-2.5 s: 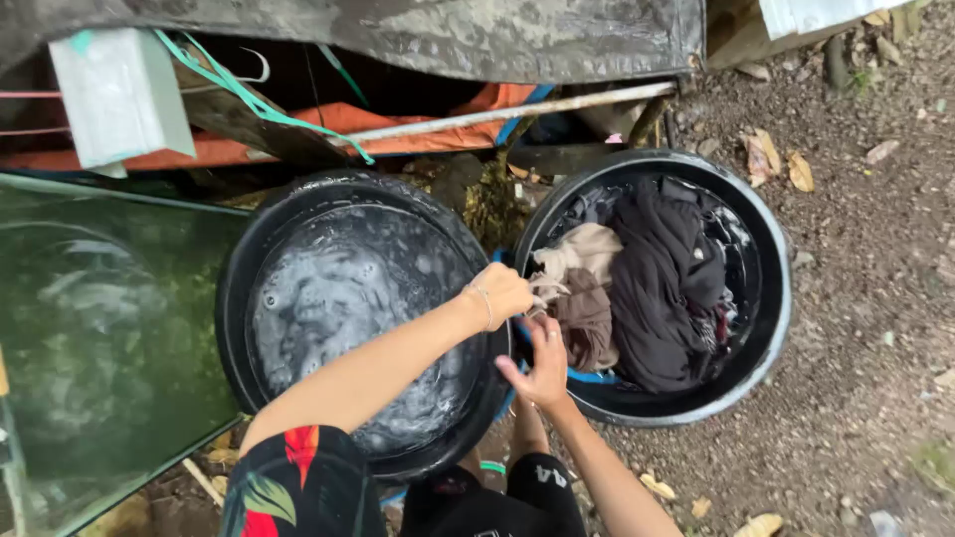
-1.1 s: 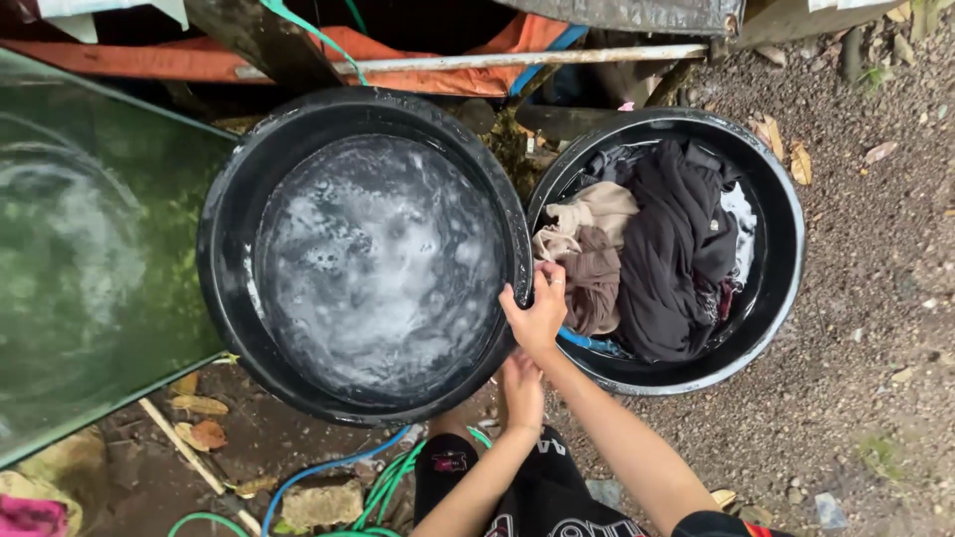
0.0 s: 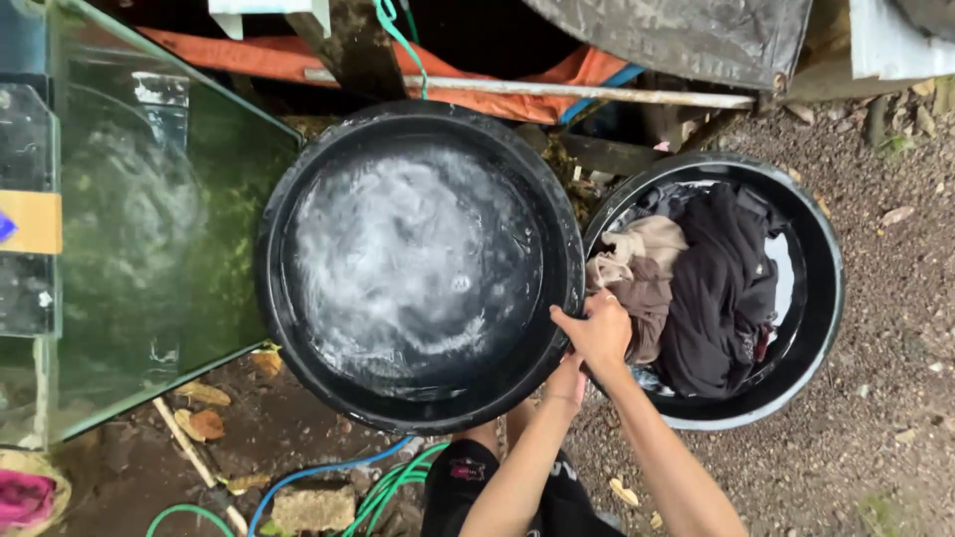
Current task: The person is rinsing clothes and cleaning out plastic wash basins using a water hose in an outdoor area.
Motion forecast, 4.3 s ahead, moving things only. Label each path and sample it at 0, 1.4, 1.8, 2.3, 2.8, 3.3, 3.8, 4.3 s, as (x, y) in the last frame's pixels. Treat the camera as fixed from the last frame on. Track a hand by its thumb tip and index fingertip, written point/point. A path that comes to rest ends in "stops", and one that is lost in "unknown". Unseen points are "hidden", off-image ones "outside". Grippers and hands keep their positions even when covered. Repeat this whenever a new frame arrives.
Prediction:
black plastic wash basin: (419, 267) (416, 252) (403, 252) (397, 261) (400, 265) (404, 263) stops
left hand: (588, 340)/(581, 323) (580, 320)/(572, 303) (555, 308)/(549, 297) (533, 306)/(540, 293) (536, 308)/(535, 296) (542, 302)/(545, 290) (556, 302)/(562, 298) (563, 303)/(572, 302)
right hand: (552, 311)/(587, 322) (545, 305)/(548, 296) (533, 288)/(535, 286) (520, 295)/(523, 295) (525, 293)/(524, 291) (527, 294)/(526, 292) (519, 292)/(522, 288) (509, 285)/(513, 281)

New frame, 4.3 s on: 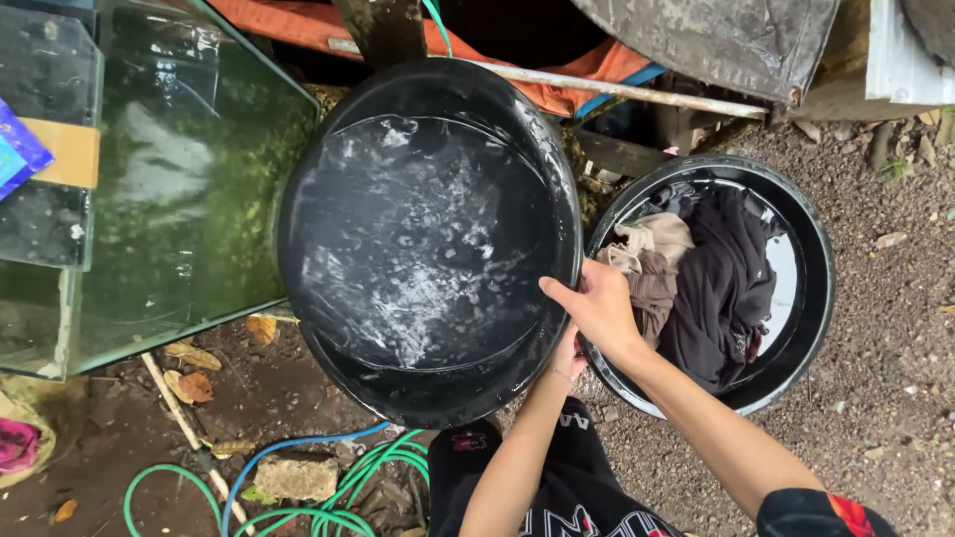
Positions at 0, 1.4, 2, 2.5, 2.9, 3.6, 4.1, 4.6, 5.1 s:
black plastic wash basin: (430, 243) (438, 231) (442, 223) (443, 220) (429, 222) (419, 222) (423, 218) stops
left hand: (579, 309)/(587, 309) (584, 306)/(583, 308) (577, 312)/(566, 303) (575, 316)/(579, 319) (582, 312)/(570, 305) (575, 312)/(568, 308) (581, 319)/(584, 332) (580, 318)/(579, 327) (591, 316)/(584, 309)
right hand: (545, 282)/(549, 279) (560, 255)/(566, 254) (567, 232)/(575, 227) (575, 224)/(582, 216) (549, 233)/(556, 222) (539, 230)/(550, 224) (549, 210)/(568, 207) (546, 205)/(568, 200) (553, 210)/(568, 202)

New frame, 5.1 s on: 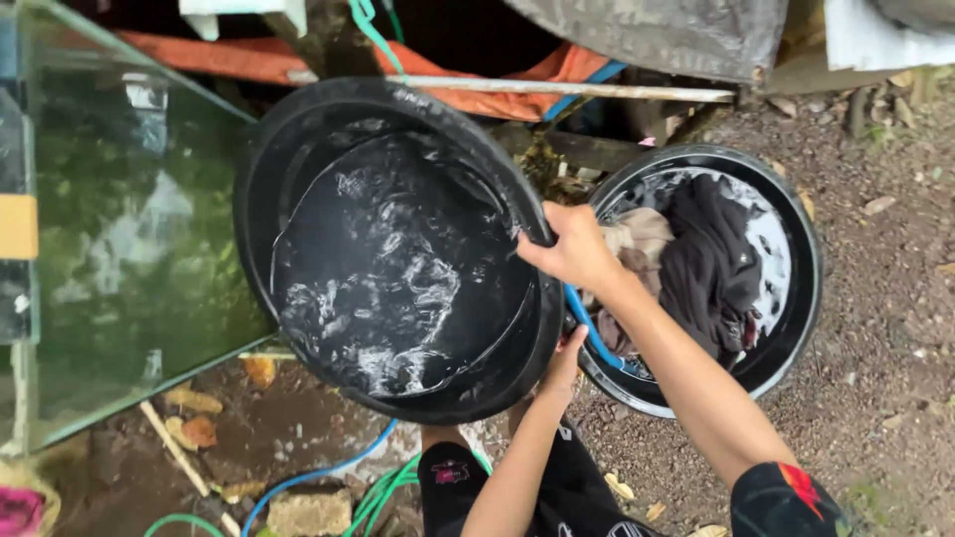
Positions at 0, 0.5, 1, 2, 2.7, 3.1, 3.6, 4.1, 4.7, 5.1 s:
black plastic wash basin: (400, 251) (421, 244) (429, 245) (451, 248) (470, 249) (464, 263) (467, 261) (455, 258) (447, 270) (453, 284)
left hand: (584, 326)/(577, 318) (578, 317)/(570, 307) (565, 326)/(567, 317) (577, 319)/(560, 309) (628, 404)/(632, 401) (576, 293)/(572, 273) (585, 233)/(567, 196) (585, 245)/(560, 204) (582, 269)/(550, 241) (587, 279)/(549, 256)
right hand: (520, 238)/(535, 228) (551, 239)/(567, 231) (563, 250)/(579, 249) (578, 242)/(593, 234) (586, 235)/(594, 215) (581, 236)/(583, 217) (584, 246)/(589, 232) (575, 251)/(581, 231) (575, 273)/(583, 250) (579, 279)/(593, 262)

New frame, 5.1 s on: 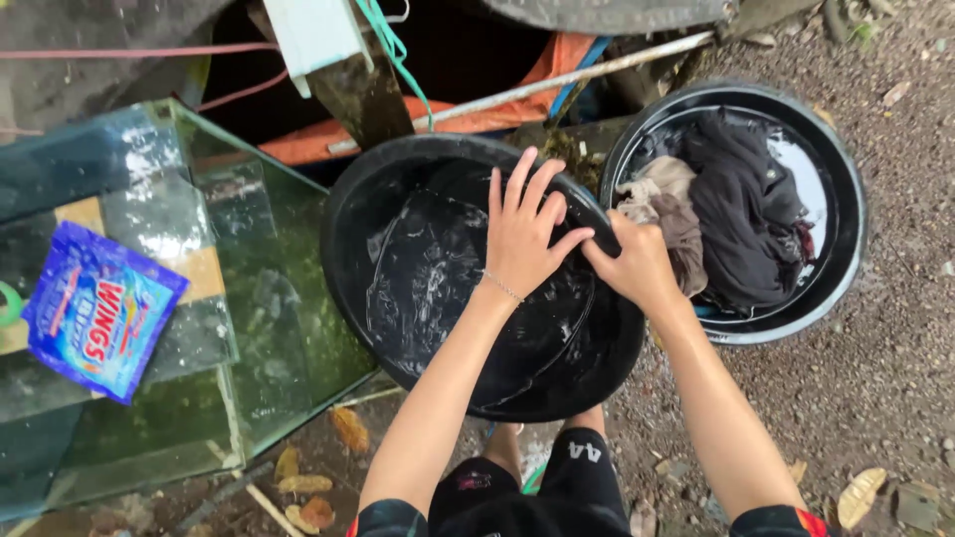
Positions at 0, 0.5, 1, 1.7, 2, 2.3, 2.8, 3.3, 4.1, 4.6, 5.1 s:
black plastic wash basin: (482, 276) (487, 281) (485, 285) (460, 290) (455, 297) (462, 305) (472, 322) (489, 338) (492, 353) (496, 355) (481, 346)
left hand: (591, 231)/(553, 222) (590, 237)/(560, 226) (574, 244)/(562, 237) (558, 235)/(564, 199) (557, 248)/(562, 216) (563, 258)/(566, 229) (576, 277)/(578, 248) (593, 317)/(588, 287) (600, 350)/(592, 323) (608, 367)/(606, 338) (557, 357)/(554, 337)
right hand: (586, 238)/(594, 220) (585, 227)/(600, 208) (573, 220)/(602, 217) (559, 234)/(590, 231) (559, 244)/(590, 237) (562, 250)/(595, 247) (570, 262)/(600, 250) (580, 289)/(592, 279) (583, 313)/(603, 316) (595, 328)/(618, 341) (540, 331)/(572, 330)

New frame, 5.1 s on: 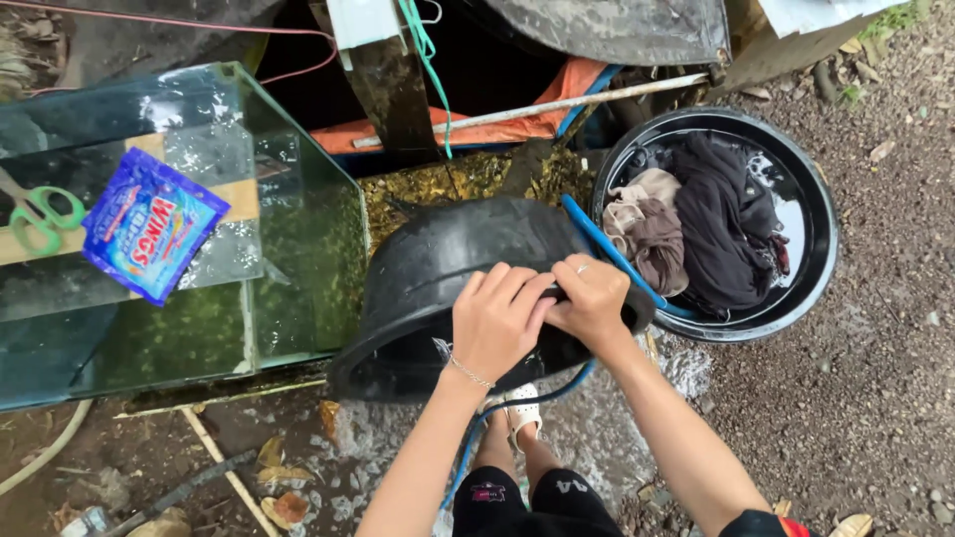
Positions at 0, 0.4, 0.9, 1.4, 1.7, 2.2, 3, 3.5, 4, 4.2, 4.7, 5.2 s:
black plastic wash basin: (483, 292) (479, 228) (480, 198) (478, 198) (478, 203) (480, 213) (500, 210) (536, 224) (532, 212) (529, 195) (540, 221) (537, 215)
blue water hose: (645, 288) (645, 288) (645, 288) (645, 288) (645, 288) (645, 288) (645, 288) (634, 299) (636, 298) (653, 272) (675, 221) (606, 269)
left hand: (549, 300)/(547, 278) (524, 276)/(521, 260) (514, 271)/(512, 258) (514, 268)/(512, 260) (517, 278)/(511, 265) (520, 287)/(515, 272) (527, 262)/(509, 247) (519, 240)/(500, 223) (501, 204)/(478, 186) (507, 190)/(485, 171) (545, 231)/(533, 209) (538, 233)/(524, 211)
right hand: (536, 287)/(564, 284) (521, 270)/(541, 262) (519, 263)/(534, 264) (522, 262)/(532, 266) (523, 268)/(532, 269) (524, 277)/(530, 271) (580, 289)/(586, 244) (664, 308)/(663, 302) (657, 296)/(657, 310) (684, 279)/(676, 316) (665, 265)/(679, 271) (650, 315)/(646, 302)

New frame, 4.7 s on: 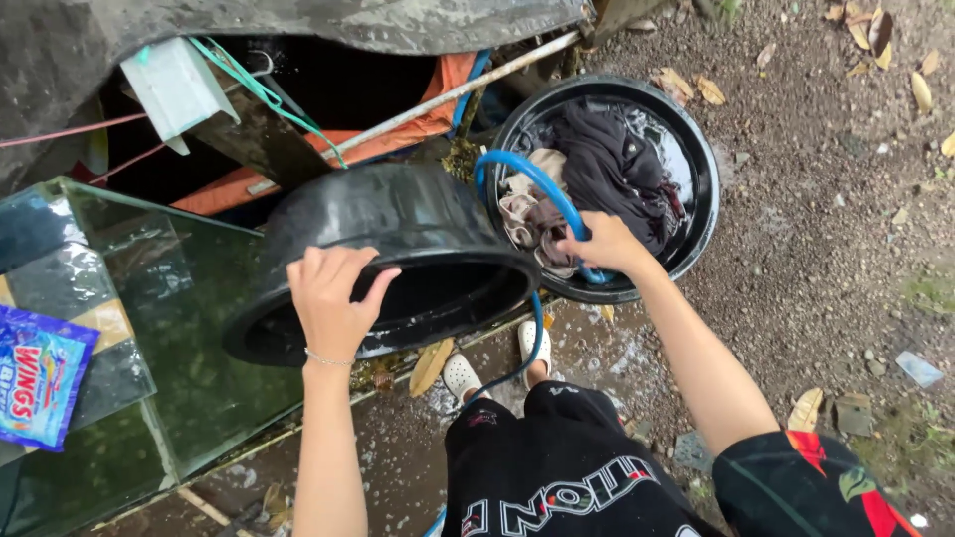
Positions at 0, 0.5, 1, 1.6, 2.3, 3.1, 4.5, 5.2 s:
black plastic wash basin: (385, 264) (383, 256) (370, 255) (344, 273) (347, 283) (336, 287) (336, 285) (351, 280)
blue water hose: (558, 197) (526, 245) (533, 185) (591, 173) (536, 247) (539, 247) (550, 239) (551, 243)
left hand: (395, 271)/(372, 255) (391, 273)/(366, 257) (384, 263)/(357, 249) (374, 282)/(352, 249) (393, 331)/(373, 310) (348, 284)/(337, 268) (362, 282)/(360, 265) (373, 273)/(366, 261)
right hand: (555, 248)/(573, 248) (577, 281)/(572, 268) (566, 237)/(575, 227) (575, 223)/(561, 219) (475, 320)/(479, 286) (381, 299)/(378, 278) (362, 268)/(356, 253) (453, 232)/(461, 229)

